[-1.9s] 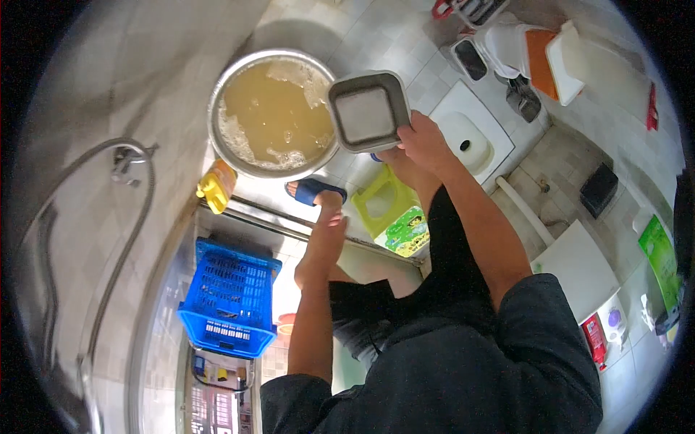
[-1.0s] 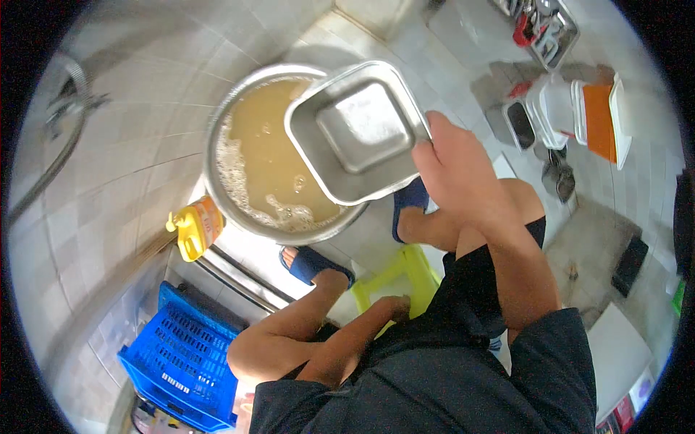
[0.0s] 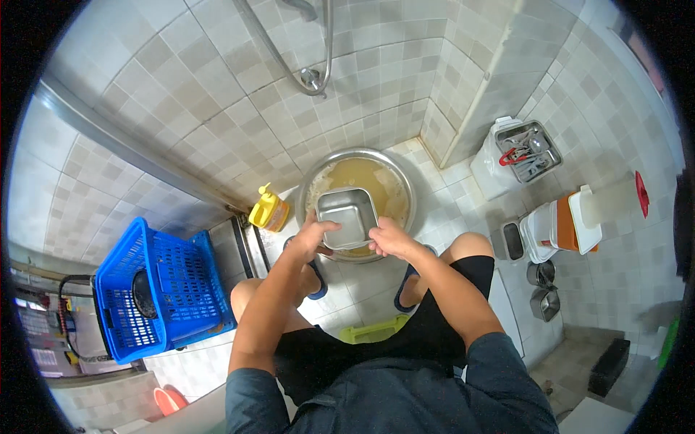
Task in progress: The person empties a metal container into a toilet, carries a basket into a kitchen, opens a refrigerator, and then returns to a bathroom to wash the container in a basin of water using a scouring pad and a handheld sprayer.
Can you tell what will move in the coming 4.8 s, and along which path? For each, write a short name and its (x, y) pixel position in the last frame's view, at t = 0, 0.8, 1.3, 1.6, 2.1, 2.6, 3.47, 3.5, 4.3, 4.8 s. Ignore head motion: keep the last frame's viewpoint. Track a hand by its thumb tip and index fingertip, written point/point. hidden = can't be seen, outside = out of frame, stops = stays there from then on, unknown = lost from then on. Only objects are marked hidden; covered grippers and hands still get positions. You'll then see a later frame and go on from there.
square stainless steel container: (346, 218) (347, 210) (351, 219) (347, 221) (343, 211) (348, 202) (374, 208) (376, 207) (359, 208) (356, 210)
yellow-edged gray scouring pad: hidden hidden hidden hidden (372, 229) (356, 214) hidden hidden hidden hidden
left hand: (341, 222)/(328, 212) (346, 221)/(345, 219) (342, 229)/(346, 236) (340, 230)/(342, 235) (339, 221)/(338, 220) (346, 223)/(327, 209) (347, 220)/(349, 210) (355, 216)/(356, 209) (341, 215)/(354, 214) (339, 211)/(352, 212)
right hand: (371, 231)/(371, 234) (384, 230)/(390, 223) (384, 231)/(386, 225) (379, 242)/(383, 243) (374, 224)/(378, 223) (360, 215)/(358, 213) (362, 242)/(364, 237) (364, 237)/(365, 232) (340, 225)/(352, 225) (351, 240)/(358, 225)

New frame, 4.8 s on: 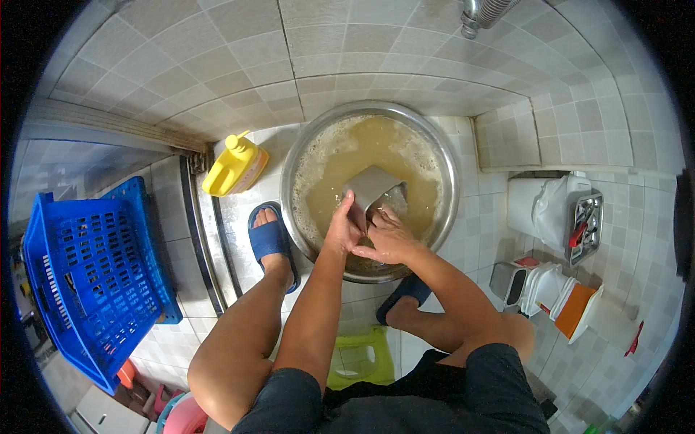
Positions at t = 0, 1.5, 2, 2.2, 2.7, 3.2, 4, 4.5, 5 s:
square stainless steel container: (375, 195) (374, 205) (363, 196) (380, 204) (377, 190) (368, 203) (360, 200) (364, 202) (356, 192)
yellow-edged gray scouring pad: hidden hidden (359, 234) (381, 212) (387, 207) hidden hidden hidden (348, 212)
left hand: (351, 191)/(366, 192) (347, 197)/(361, 196) (335, 188)/(353, 184) (351, 186)/(370, 189) (345, 187)/(361, 189) (341, 190)/(357, 187) (337, 186)/(356, 185) (339, 189)/(356, 187) (324, 183)/(343, 183)
right hand: (360, 244)/(370, 216) (373, 225)/(377, 218) (366, 233)/(362, 226) (385, 233)/(382, 217) (365, 211)/(367, 205) (359, 249)/(368, 223) (367, 247)/(363, 228) (356, 244)/(358, 227) (337, 225)/(349, 212)

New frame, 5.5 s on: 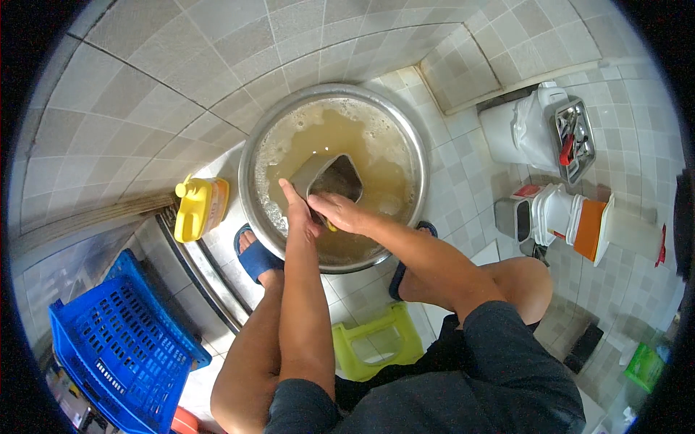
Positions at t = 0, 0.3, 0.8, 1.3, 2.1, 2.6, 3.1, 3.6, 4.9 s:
square stainless steel container: (327, 186) (328, 185) (329, 189) (339, 187) (342, 187) (329, 182) (338, 174) (344, 183) (329, 186)
yellow-edged gray scouring pad: (329, 221) hidden hidden hidden hidden hidden (364, 202) (382, 207) (369, 196)
left hand: (286, 179)/(318, 181) (293, 195)/(313, 182) (300, 182)/(318, 175) (304, 181)/(324, 175) (309, 184)/(327, 177) (297, 179)/(324, 175) (298, 183)/(327, 177) (307, 179)/(319, 173) (320, 193)/(318, 185)
right hand: (315, 199)/(314, 208) (323, 182)/(320, 190) (350, 217)/(346, 196) (327, 199)/(319, 193) (335, 212)/(329, 201) (347, 220)/(341, 204) (362, 167)/(349, 170) (381, 186)/(380, 192) (380, 184)/(383, 178)

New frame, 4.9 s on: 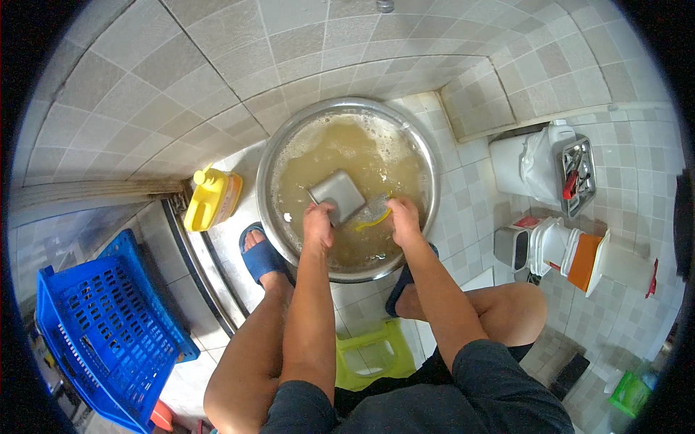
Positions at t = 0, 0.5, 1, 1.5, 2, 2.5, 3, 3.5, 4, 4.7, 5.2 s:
square stainless steel container: (338, 199) (341, 197) (364, 229) (350, 216) (353, 215) (332, 209) (338, 197) (365, 228) (353, 203) (358, 206) (334, 213)
yellow-edged gray scouring pad: (375, 213) (341, 206) (362, 197) (379, 198) hidden hidden hidden (360, 200) (359, 210) (363, 215) (365, 218)
left hand: (329, 204)/(327, 197) (338, 202)/(340, 190) (352, 229)/(360, 223) (332, 220)/(332, 210) (345, 213)/(348, 205) (325, 215)/(328, 208) (331, 216)/(332, 201) (344, 224)/(345, 222) (319, 199)/(338, 190) (320, 198)/(342, 194) (289, 213)/(309, 206)
right hand: (387, 203)/(390, 197) (348, 219)/(345, 201) (359, 186)/(357, 188) (380, 191)/(368, 195) (358, 185)/(359, 175) (361, 215)/(350, 207) (365, 196)/(359, 186) (362, 189)/(366, 199) (336, 245)/(345, 219) (387, 180)/(379, 191) (371, 204)/(360, 202)

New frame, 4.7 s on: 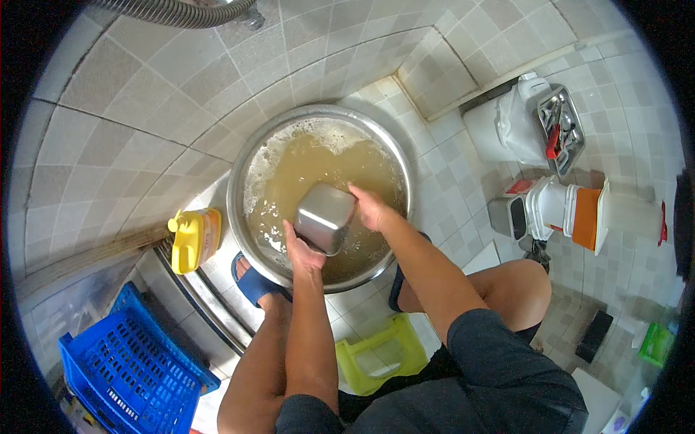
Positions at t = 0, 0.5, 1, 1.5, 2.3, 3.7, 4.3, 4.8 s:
square stainless steel container: (324, 217) (303, 230) (323, 248) (291, 226) (306, 221) hidden (283, 215) (275, 209)
yellow-edged gray scouring pad: (328, 226) (334, 227) (313, 215) (325, 219) hidden (300, 231) (329, 179) (336, 198)
left hand: (284, 220)/(306, 209) (259, 242)/(279, 228) (275, 215)/(294, 219) (260, 227)/(278, 209) (270, 226)/(283, 212) (260, 233)/(294, 210) (225, 245)/(251, 213) (244, 235)/(266, 196)
right hand: (348, 183)/(345, 195) (336, 212)/(325, 213) (313, 200)/(304, 212) (330, 209)/(316, 212) (332, 205)/(319, 207) (309, 246)/(304, 218) (346, 180)/(325, 190) (335, 201)/(337, 196)

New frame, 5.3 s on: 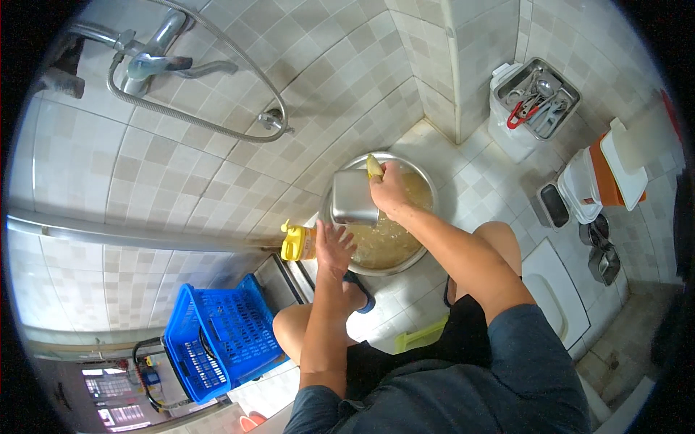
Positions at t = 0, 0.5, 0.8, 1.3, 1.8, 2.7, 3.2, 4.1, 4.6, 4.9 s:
square stainless steel container: (355, 197) (335, 216) (315, 209) (304, 228) (301, 243) (341, 225) (325, 220) (326, 220) (338, 225) (314, 217)
yellow-edged gray scouring pad: (374, 169) (351, 186) (355, 177) (338, 184) (344, 179) (339, 215) (337, 232) (340, 224) (335, 229) (332, 232)
left hand: (322, 220)/(336, 220) (321, 222)/(327, 205) (281, 230)/(303, 209) (275, 236)/(291, 218) (269, 247)/(282, 230) (309, 232)/(329, 219) (290, 226)/(316, 214) (292, 225)/(313, 212) (305, 226)/(324, 215) (284, 227)/(306, 212)
right hand: (376, 176)/(382, 170) (348, 185)/(346, 181) (365, 169)/(358, 168) (351, 170)/(343, 172) (355, 164)/(346, 164) (337, 240)/(329, 241) (344, 250)/(342, 243) (358, 247)/(344, 229) (348, 265)/(334, 247) (337, 240)/(331, 233)

